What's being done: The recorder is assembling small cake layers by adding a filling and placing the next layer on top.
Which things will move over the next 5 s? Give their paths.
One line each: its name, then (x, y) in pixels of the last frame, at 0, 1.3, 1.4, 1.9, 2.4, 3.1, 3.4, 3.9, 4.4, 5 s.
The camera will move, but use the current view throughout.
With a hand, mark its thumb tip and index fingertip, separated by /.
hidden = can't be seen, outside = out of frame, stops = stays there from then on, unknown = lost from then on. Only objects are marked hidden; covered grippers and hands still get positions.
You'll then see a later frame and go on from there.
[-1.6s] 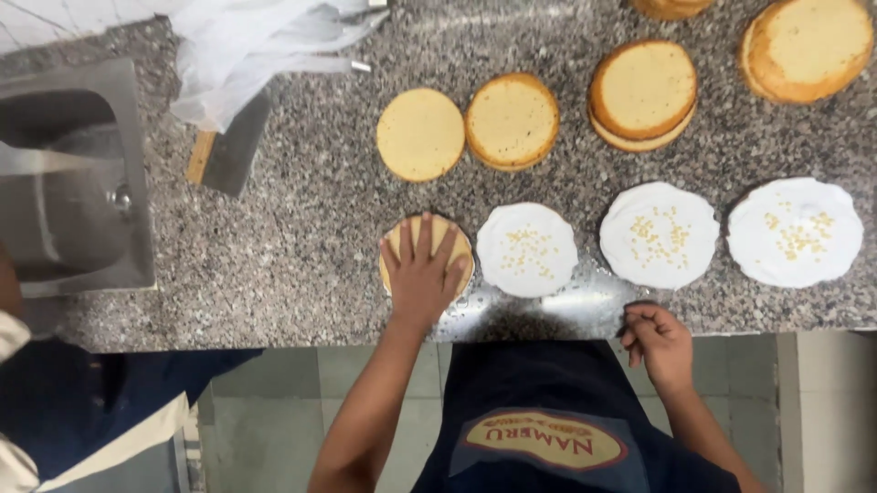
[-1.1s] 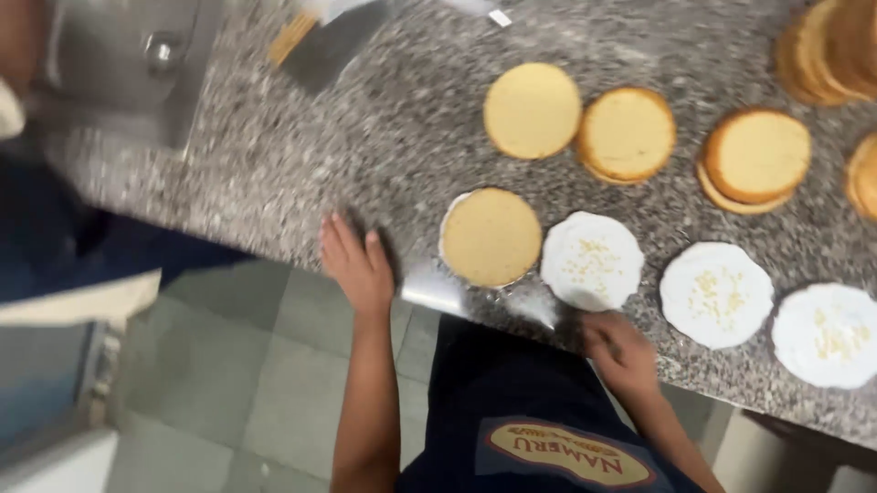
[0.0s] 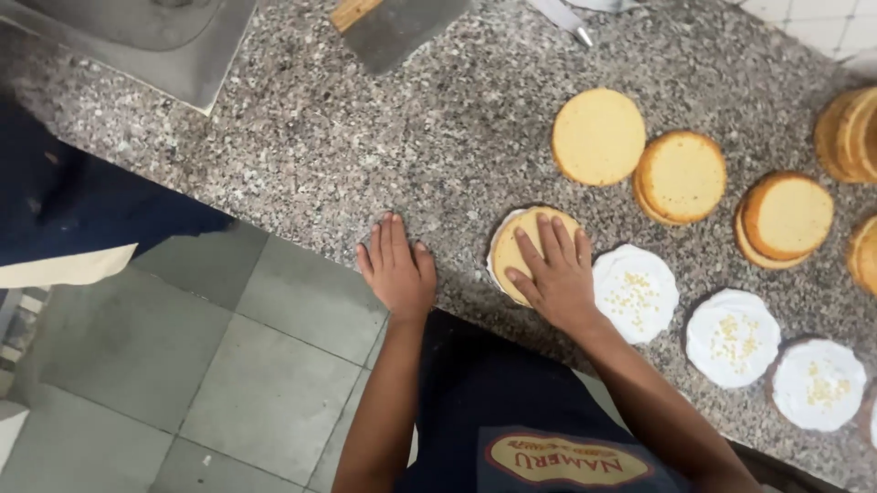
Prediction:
round sponge cake layer: (682, 175) (675, 172) (670, 167) (673, 168) (669, 174) (690, 224) (694, 274) (664, 302) (658, 306) (632, 294)
left hand: (416, 245)/(395, 218) (581, 281)/(566, 232) (582, 284)/(565, 235) (572, 299)/(554, 250) (564, 307)/(546, 259) (640, 295)/(625, 230) (675, 294)/(704, 266) (653, 320)/(683, 310) (667, 333)/(699, 303) (676, 330)/(687, 291)
right hand: (511, 272)/(521, 230) (687, 176)/(736, 145) (677, 175)/(718, 148) (677, 182)/(705, 147) (678, 179)/(708, 133) (738, 248)/(743, 217) (732, 296)/(745, 271) (704, 337)/(710, 310) (689, 418)/(687, 403) (669, 417)/(669, 400)

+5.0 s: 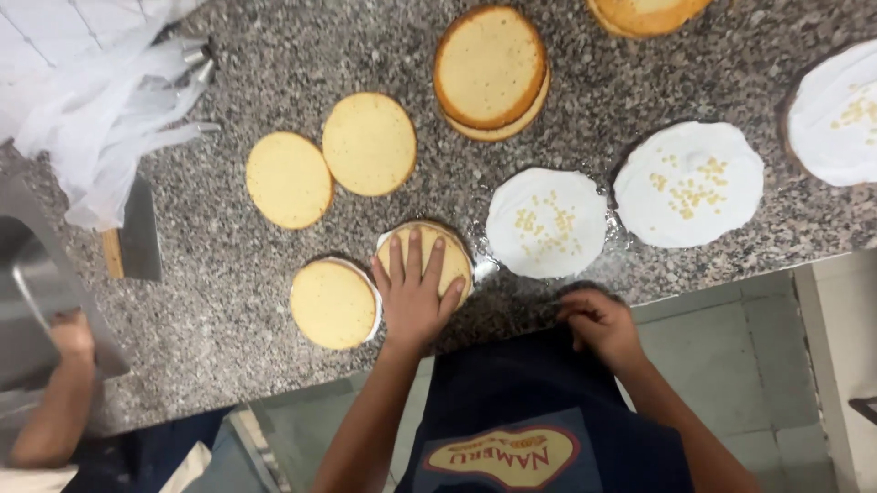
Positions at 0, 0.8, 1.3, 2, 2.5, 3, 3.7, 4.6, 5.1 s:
round sponge cake layer with dark crust: (489, 67) (489, 67) (489, 67) (489, 67) (489, 67) (480, 72) (483, 126) (546, 233) (553, 229)
left hand: (460, 279)/(438, 240) (453, 282)/(431, 244) (300, 401)/(264, 391) (302, 399)/(271, 384) (436, 278)/(399, 245) (443, 268)/(400, 239) (477, 297)/(433, 268) (561, 282)/(574, 257) (599, 241)/(571, 191)
right hand: (574, 320)/(565, 304) (573, 325)/(562, 314) (398, 318)/(375, 287) (390, 318)/(370, 284) (511, 200)/(512, 157) (496, 79)/outside (512, 131)/(495, 96) (627, 248)/(600, 239) (722, 298)/(709, 292)

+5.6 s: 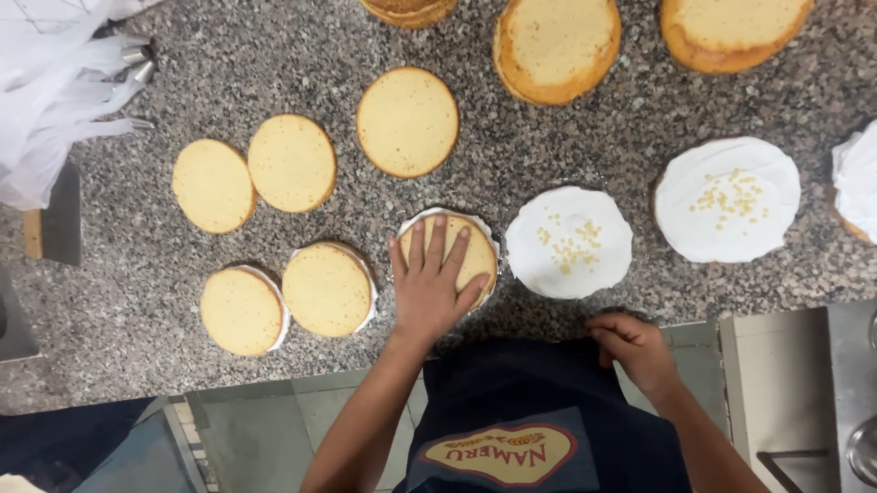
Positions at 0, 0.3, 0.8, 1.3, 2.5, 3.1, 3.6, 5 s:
round sponge cake layer: (558, 42) (558, 42) (558, 42) (558, 42) (558, 42) (554, 30) (559, 76) (577, 236)
left hand: (484, 276)/(464, 228) (493, 274)/(474, 228) (492, 272)/(476, 228) (484, 259)/(464, 222) (285, 367)/(250, 346) (344, 390)/(304, 374) (484, 304)/(429, 276) (635, 252)/(613, 205)
right hand: (598, 333)/(589, 327) (598, 333)/(588, 328) (601, 332)/(590, 327) (604, 330)/(595, 327) (410, 299)/(394, 262) (545, 24)/outside (584, 73)/(575, 38) (727, 328)/(707, 311)

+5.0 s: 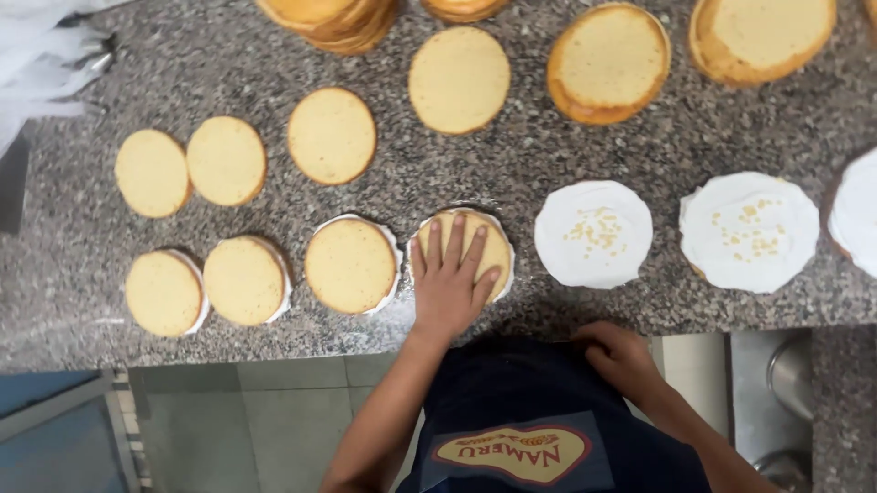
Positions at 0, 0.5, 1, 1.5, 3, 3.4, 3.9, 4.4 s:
round sponge cake layer: (610, 60) (610, 60) (610, 60) (610, 60) (610, 60) (610, 60) (595, 58) (612, 135)
left hand: (497, 272)/(482, 229) (497, 266)/(483, 226) (506, 269)/(501, 232) (505, 269)/(498, 230) (413, 319)/(392, 272) (484, 279)/(456, 238) (465, 321)/(421, 307) (518, 279)/(469, 252)
right hand: (590, 350)/(576, 333) (589, 347)/(576, 332) (589, 346)/(577, 332) (592, 344)/(578, 329) (438, 271)/(435, 226) (609, 92)/(640, 34) (596, 55)/outside (639, 138)/(628, 113)

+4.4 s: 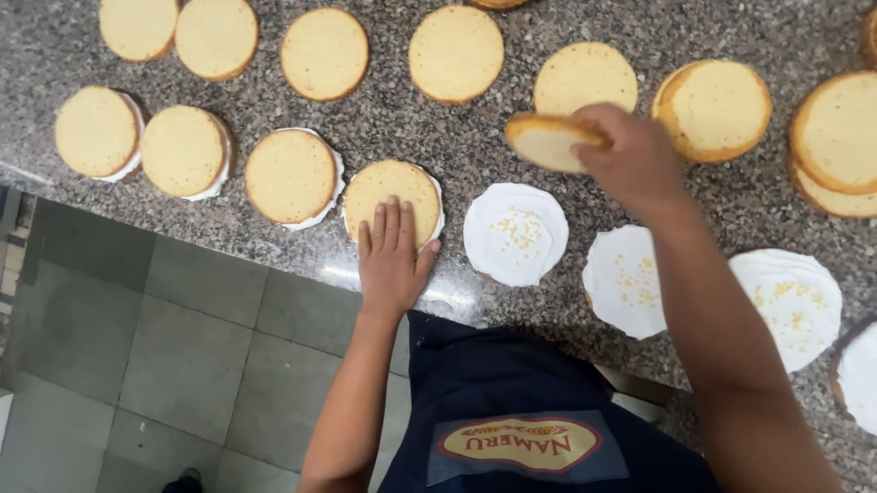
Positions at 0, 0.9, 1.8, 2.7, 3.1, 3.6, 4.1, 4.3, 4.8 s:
round sponge cake layer: (556, 141) (529, 229) (517, 230) stops
round sponge cake layer: (714, 108) (714, 108) (714, 108) (714, 108) (714, 108) (714, 108) (714, 108) (709, 101) (735, 120)
left hand: (436, 242)/(404, 201) (559, 254)/(556, 200) (564, 255)/(568, 213) (423, 220)/(385, 172) (303, 255)/(261, 225) (355, 240)/(323, 196) (438, 251)/(399, 208) (459, 275)/(412, 239) (490, 274)/(441, 235)
right hand: (574, 149)/(574, 125) (582, 353)/(582, 357) (599, 357)/(594, 365) (552, 304)/(555, 283) (481, 235)/(485, 198) (476, 236)/(480, 198) (648, 133)/(692, 83) (705, 84)/(756, 36) (737, 118)/(750, 84)

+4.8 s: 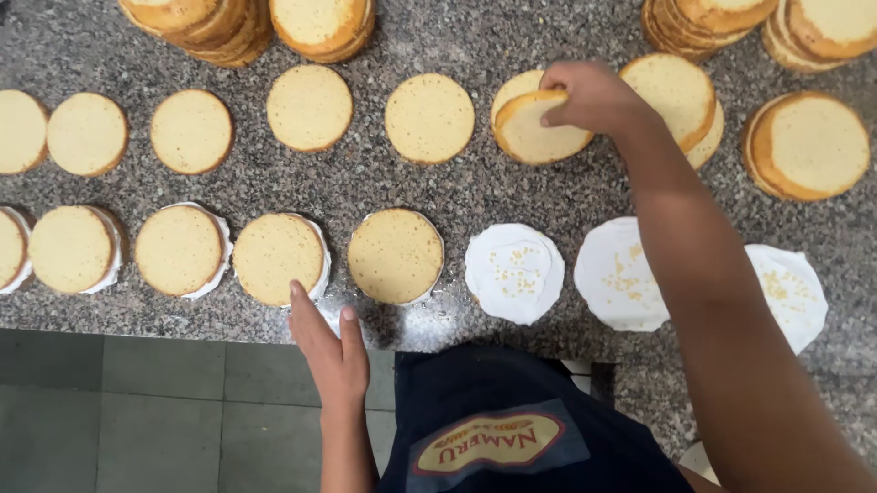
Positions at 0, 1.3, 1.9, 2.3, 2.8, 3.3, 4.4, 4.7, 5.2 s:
round sponge cake layer: (543, 126) (532, 278) (521, 270) stops
left hand: (348, 310)/(296, 286) (561, 313)/(569, 266) (566, 301)/(567, 258) (573, 292)/(569, 252) (573, 288)/(573, 257) (570, 288)/(562, 248) (565, 290)/(559, 244) (564, 292)/(558, 246) (568, 289)/(566, 244)
right hand: (542, 125)/(545, 94) (655, 465)/(658, 471) (727, 430)/(724, 432) (739, 419)/(734, 432) (740, 422)/(735, 433) (741, 427)/(735, 437) (758, 418)/(751, 421) (759, 417)/(753, 412) (749, 408)/(748, 421)

